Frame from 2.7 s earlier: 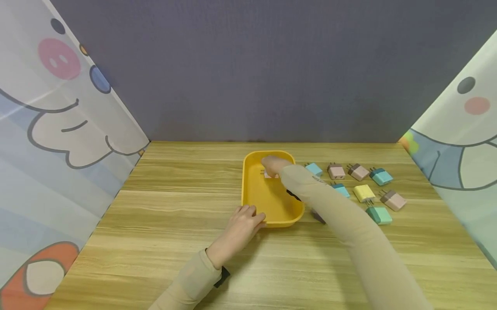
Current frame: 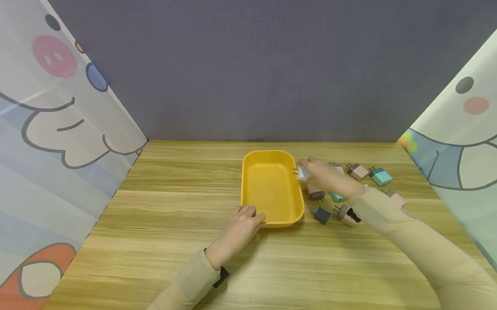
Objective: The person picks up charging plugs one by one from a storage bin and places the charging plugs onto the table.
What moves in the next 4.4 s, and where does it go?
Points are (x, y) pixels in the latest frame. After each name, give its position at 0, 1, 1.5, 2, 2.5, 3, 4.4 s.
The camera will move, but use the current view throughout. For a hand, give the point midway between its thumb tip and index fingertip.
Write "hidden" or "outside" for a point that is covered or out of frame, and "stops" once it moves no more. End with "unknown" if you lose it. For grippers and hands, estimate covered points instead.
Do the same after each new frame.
white charging plug: (303, 173) (334, 178) (349, 182) (364, 187) (375, 192) (386, 197) (405, 217)
right hand: (303, 174) (337, 178) (352, 183) (369, 188) (381, 193) (393, 198) (414, 220)

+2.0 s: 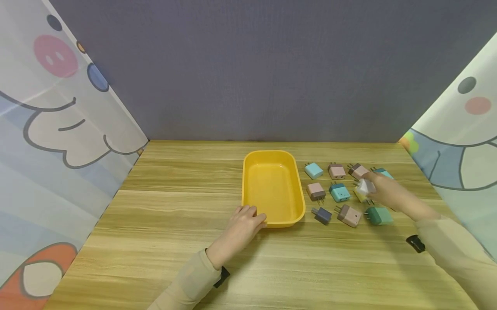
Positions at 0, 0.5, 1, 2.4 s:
white charging plug: (365, 187) (376, 192) (387, 197) (406, 217)
right hand: (370, 188) (383, 193) (394, 199) (415, 221)

